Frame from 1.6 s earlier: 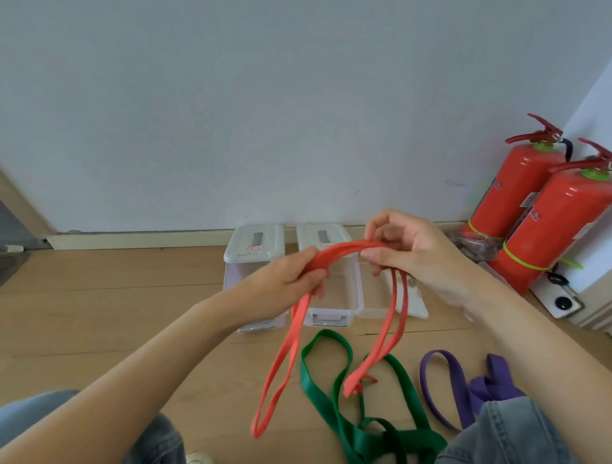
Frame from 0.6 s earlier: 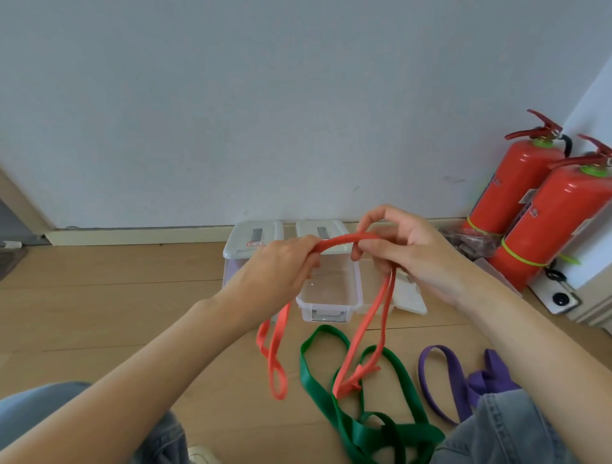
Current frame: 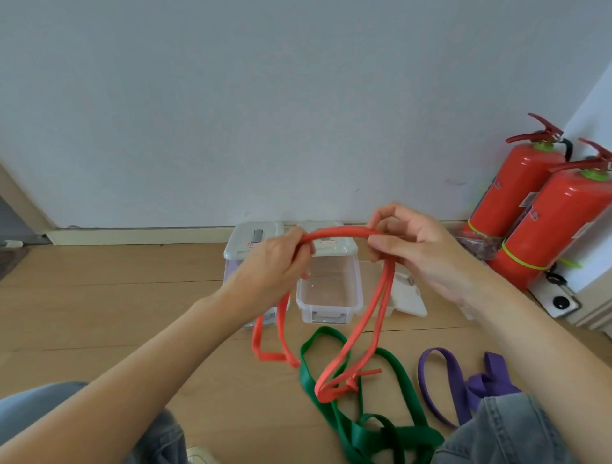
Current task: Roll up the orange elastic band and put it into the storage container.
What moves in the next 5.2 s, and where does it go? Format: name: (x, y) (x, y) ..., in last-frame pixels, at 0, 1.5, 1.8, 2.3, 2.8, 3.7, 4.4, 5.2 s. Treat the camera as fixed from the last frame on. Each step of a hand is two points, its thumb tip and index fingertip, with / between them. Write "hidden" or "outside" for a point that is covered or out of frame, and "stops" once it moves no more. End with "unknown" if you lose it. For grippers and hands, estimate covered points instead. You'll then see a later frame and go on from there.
orange elastic band: (339, 232) (342, 270) (335, 263) (339, 249) (353, 244) (374, 238) (368, 246) (348, 259)
left hand: (305, 243)/(309, 253) (331, 275)/(340, 290) (321, 261)/(333, 279) (318, 259)/(328, 270) (319, 283)/(329, 285) (280, 261)/(285, 266) (306, 289)/(296, 256) (320, 270)/(323, 288)
right hand: (364, 242)/(368, 232) (347, 287)/(352, 267) (347, 273)/(344, 261) (359, 262)/(366, 252) (366, 237)/(370, 233) (399, 232)/(403, 233) (364, 249)/(368, 244) (364, 266)/(369, 251)

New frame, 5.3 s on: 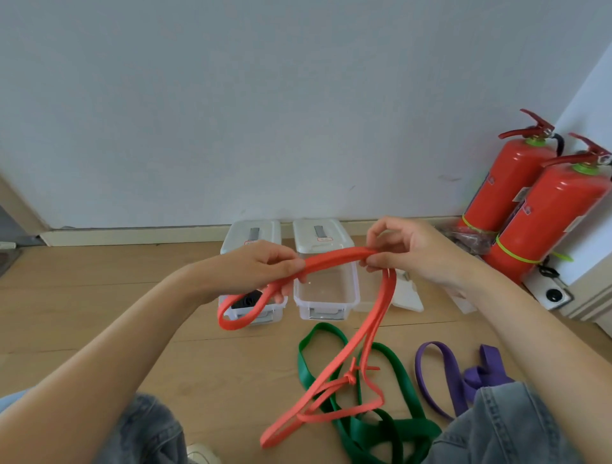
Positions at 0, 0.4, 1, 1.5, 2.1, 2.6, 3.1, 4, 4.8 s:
orange elastic band: (344, 255) (340, 263) (330, 269) (330, 264) (347, 255) (340, 244) (338, 253) (327, 242) (328, 251)
left hand: (310, 259)/(310, 285) (334, 253)/(330, 282) (324, 250)/(327, 280) (321, 249)/(321, 253) (335, 276)/(339, 269) (318, 251)/(331, 256) (323, 270)/(334, 264) (324, 245)/(329, 240) (330, 265)/(323, 255)
right hand: (364, 264)/(368, 250) (330, 287)/(333, 255) (326, 292)/(335, 257) (329, 281)/(330, 258) (330, 259)/(325, 254) (320, 265)/(319, 237) (328, 263)/(316, 244) (327, 255)/(335, 241) (334, 258)/(333, 239)

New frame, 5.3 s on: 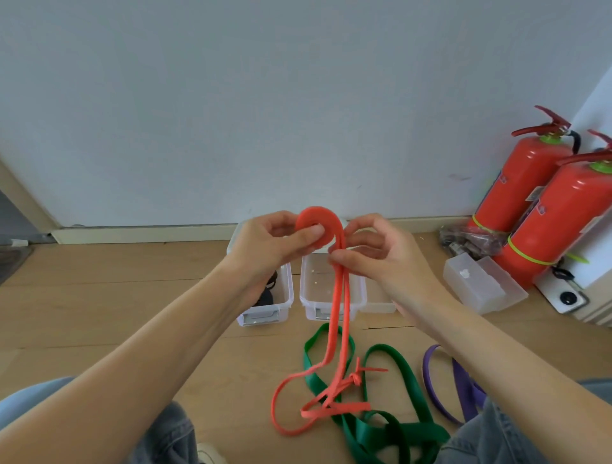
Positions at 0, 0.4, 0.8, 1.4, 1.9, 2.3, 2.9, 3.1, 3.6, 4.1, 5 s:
orange elastic band: (318, 225) (333, 250) (324, 230) (336, 253) (327, 236) (337, 254) (338, 253) (333, 250) (331, 244) (331, 241) (324, 243)
left hand: (323, 228)/(319, 226) (338, 262)/(329, 255) (331, 233)/(324, 231) (330, 265)/(326, 259) (334, 255)/(333, 242) (329, 262)/(325, 253) (331, 265)/(333, 247) (330, 256)/(328, 244) (330, 257)/(331, 240) (319, 246)/(319, 233) (320, 241)/(325, 229)
right hand: (330, 256)/(342, 237) (340, 254)/(336, 237) (334, 246)/(346, 229) (341, 249)/(343, 223) (342, 245)/(348, 228) (346, 244)/(346, 224) (343, 247)/(337, 222) (341, 246)/(339, 218) (350, 243)/(351, 223) (352, 236)/(360, 216) (349, 243)/(350, 220)

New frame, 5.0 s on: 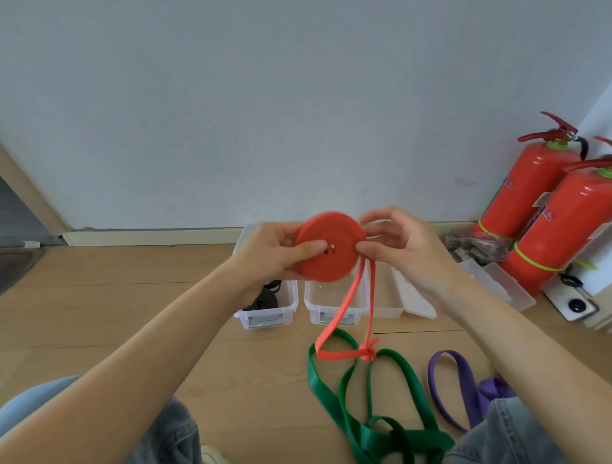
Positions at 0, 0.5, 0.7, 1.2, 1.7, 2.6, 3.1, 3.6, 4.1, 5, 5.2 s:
orange elastic band: (330, 247) (337, 246) (338, 281) (325, 251) (331, 275) (334, 242) (320, 265) (322, 250) (327, 292) (334, 284) (330, 277)
left hand: (326, 245)/(331, 233) (332, 248)/(336, 235) (339, 259)/(350, 259) (315, 228)/(324, 231) (328, 250)/(342, 249) (318, 244)/(330, 241) (320, 236)/(331, 241) (311, 226)/(323, 230) (331, 257)/(336, 268) (323, 256)/(329, 235) (319, 250)/(331, 231)
right hand: (354, 247)/(356, 224) (361, 240)/(360, 226) (347, 256)/(335, 242) (345, 255)/(354, 241) (348, 260)/(345, 237) (360, 245)/(365, 228) (354, 258)/(349, 240) (349, 255)/(354, 236) (357, 265)/(347, 252) (347, 262)/(331, 237) (349, 256)/(348, 223)

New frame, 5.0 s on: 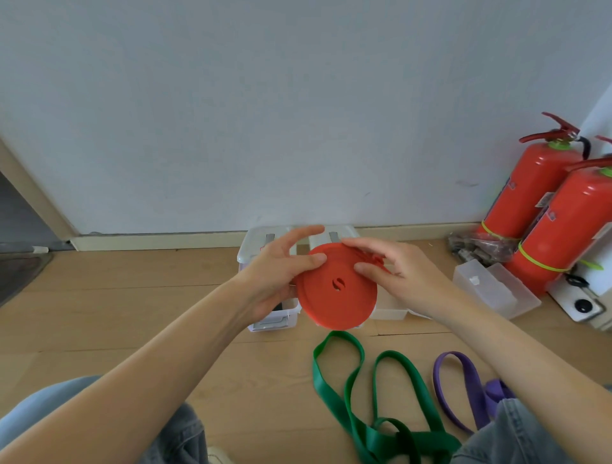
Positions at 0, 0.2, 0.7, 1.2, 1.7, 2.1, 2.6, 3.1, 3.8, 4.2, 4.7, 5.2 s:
orange elastic band: (338, 285) (334, 278) (322, 256) (358, 250) (379, 265) (429, 231) (479, 291) (528, 307) (480, 316) (522, 308) (477, 300) (468, 312)
small clear plastic box with hinged lid: (494, 289) (494, 289) (494, 289) (494, 289) (494, 289) (494, 289) (494, 289) (487, 284) (472, 291) (479, 294) (498, 293) (491, 292)
left hand: (326, 258)/(333, 237) (322, 252)/(334, 233) (311, 228)/(325, 207) (345, 225)/(356, 206) (374, 240)/(390, 223) (423, 212)/(431, 195) (471, 263)/(476, 256) (469, 294)/(476, 291) (455, 308)/(456, 307) (460, 316)/(460, 314) (468, 321)/(468, 320) (464, 321)/(468, 320)
right hand: (350, 263)/(334, 239) (352, 257)/(351, 224) (363, 241)/(372, 239) (380, 234)/(380, 223) (382, 257)/(385, 233) (440, 232)/(435, 224) (488, 286)/(489, 278) (538, 311)/(538, 306) (488, 318)/(490, 302) (531, 306)/(538, 311) (485, 301)/(495, 297) (480, 300)/(484, 311)

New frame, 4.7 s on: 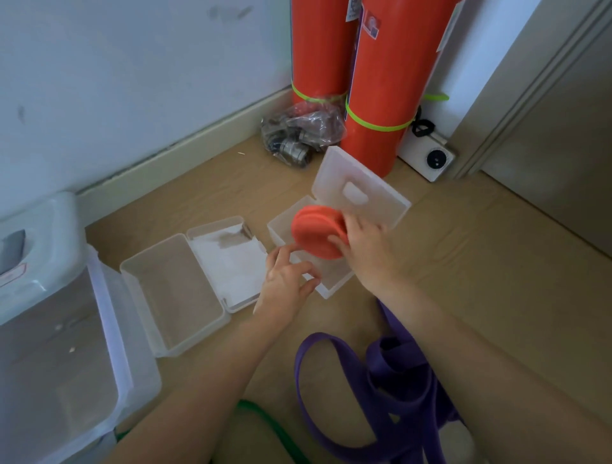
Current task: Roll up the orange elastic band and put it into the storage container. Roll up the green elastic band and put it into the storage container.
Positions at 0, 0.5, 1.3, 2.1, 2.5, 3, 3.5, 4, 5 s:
orange elastic band: (318, 232) (315, 248) (319, 259) (317, 266) stops
green elastic band: (273, 424) (273, 424) (273, 424) (273, 424) (273, 424) outside outside outside outside
small clear plastic box with hinged lid: (339, 209) (331, 214) (335, 220) (330, 244) stops
left hand: (316, 278)/(316, 273) (310, 283)/(314, 278) (315, 258)/(323, 219) (260, 287)/(274, 263) outside/(212, 414) outside unknown
right hand: (327, 232)/(339, 215) (323, 227)/(335, 236) (320, 231)/(326, 242) (320, 262)/(320, 259) (252, 454)/(244, 410) outside unknown

